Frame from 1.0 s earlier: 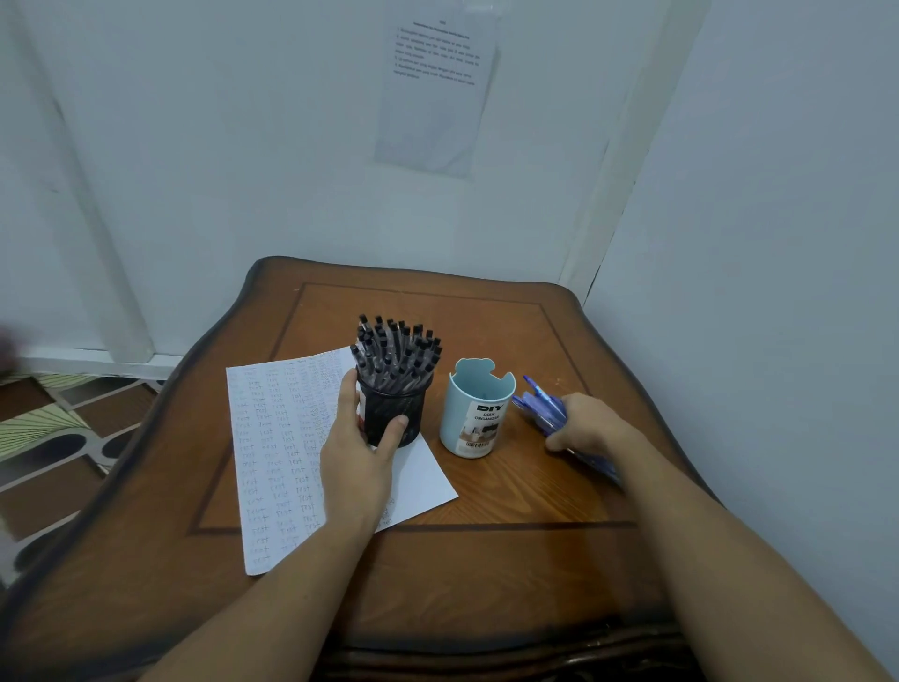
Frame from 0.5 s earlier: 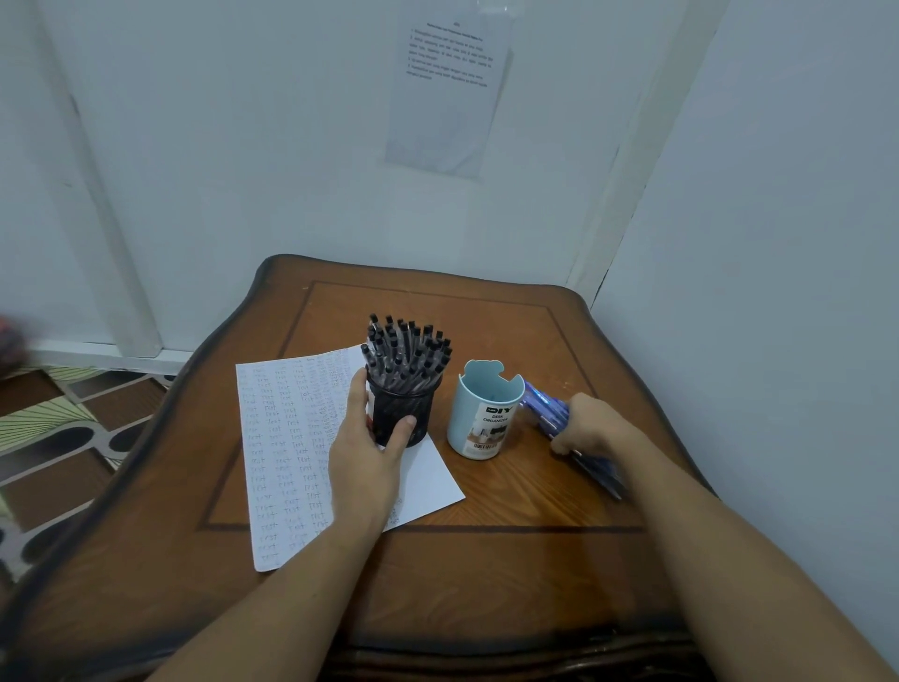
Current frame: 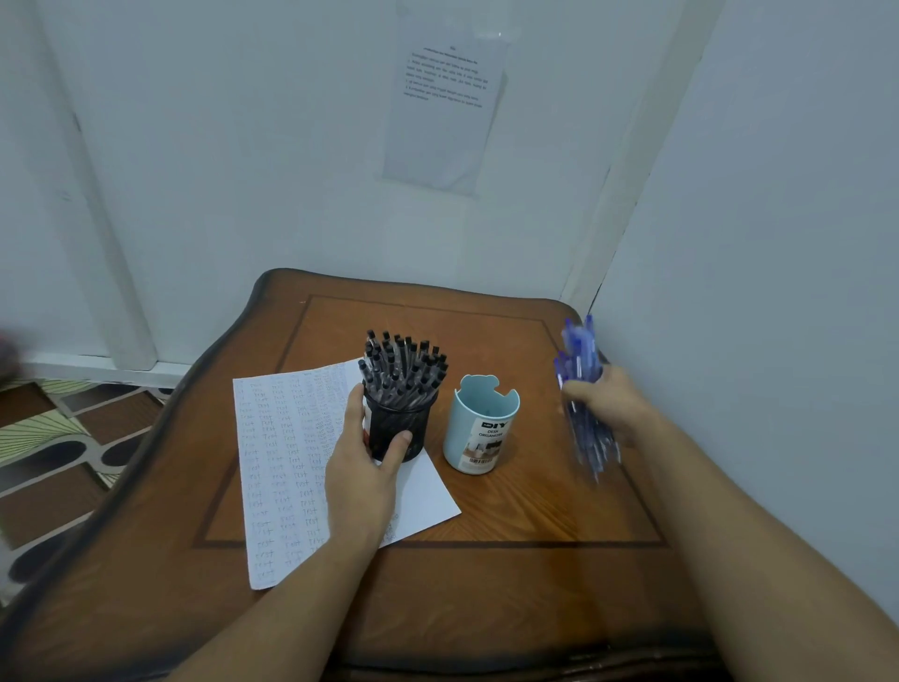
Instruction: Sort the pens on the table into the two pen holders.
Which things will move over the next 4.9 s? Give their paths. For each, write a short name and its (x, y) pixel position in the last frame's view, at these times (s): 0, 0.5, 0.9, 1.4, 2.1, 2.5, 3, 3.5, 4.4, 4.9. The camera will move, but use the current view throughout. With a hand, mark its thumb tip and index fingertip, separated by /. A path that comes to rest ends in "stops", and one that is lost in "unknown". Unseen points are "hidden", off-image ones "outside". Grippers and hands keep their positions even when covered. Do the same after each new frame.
bunch of blue pens: (587, 395) (526, 329) (516, 351) (510, 380) (489, 393) (490, 398) (488, 395) (418, 328) (374, 321) (425, 340)
light blue pen holder: (479, 427) (479, 427) (479, 427) (479, 427) (479, 427) (485, 435) (484, 434) (412, 363) (369, 351) (417, 372)
black holder with black pens: (398, 416) (398, 417) (398, 417) (397, 416) (397, 416) (399, 413) (402, 414) (303, 350) (277, 352) (324, 367)
handwritten paper sheet: (322, 468) (322, 468) (322, 468) (322, 468) (322, 468) (322, 468) (322, 468) (322, 468) (334, 459) (380, 486)
left hand: (404, 431)/(357, 383) (404, 431)/(357, 381) (403, 430)/(357, 381) (404, 431)/(358, 382) (405, 430)/(357, 382) (422, 419)/(376, 383) (434, 424)/(387, 385) (335, 354)/(284, 313) (301, 386)/(235, 322) (345, 401)/(285, 330)
right hand: (564, 397)/(563, 393) (498, 327)/(509, 313) (485, 348)/(496, 340) (469, 373)/(485, 370) (473, 405)/(489, 362) (458, 452)/(498, 373) (460, 458)/(486, 406) (392, 387)/(418, 337) (348, 380)/(395, 327) (393, 398)/(451, 347)

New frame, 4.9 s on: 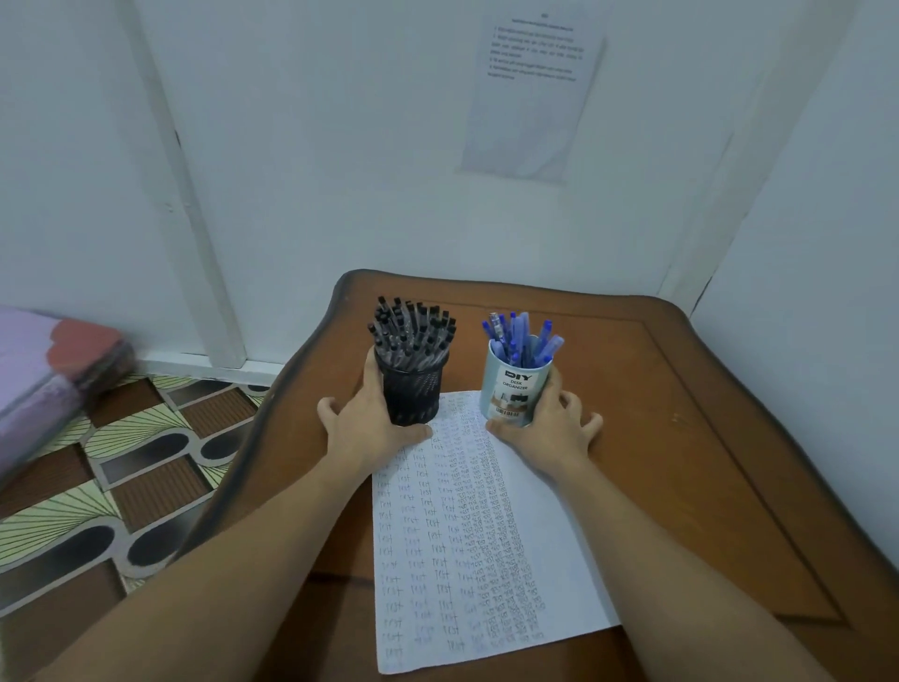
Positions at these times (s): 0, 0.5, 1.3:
bunch of blue pens: (520, 350) (626, 398) (616, 389)
light blue pen holder: (513, 387) (616, 438) (607, 429)
black holder with black pens: (412, 380) (500, 413) (499, 411)
handwritten paper sheet: (478, 520) (555, 577) (552, 580)
left hand: (434, 418)/(372, 340) (515, 463)/(459, 366) (502, 445)/(466, 370)
right hand: (485, 415)/(548, 357) (584, 472)/(651, 412) (580, 452)/(650, 386)

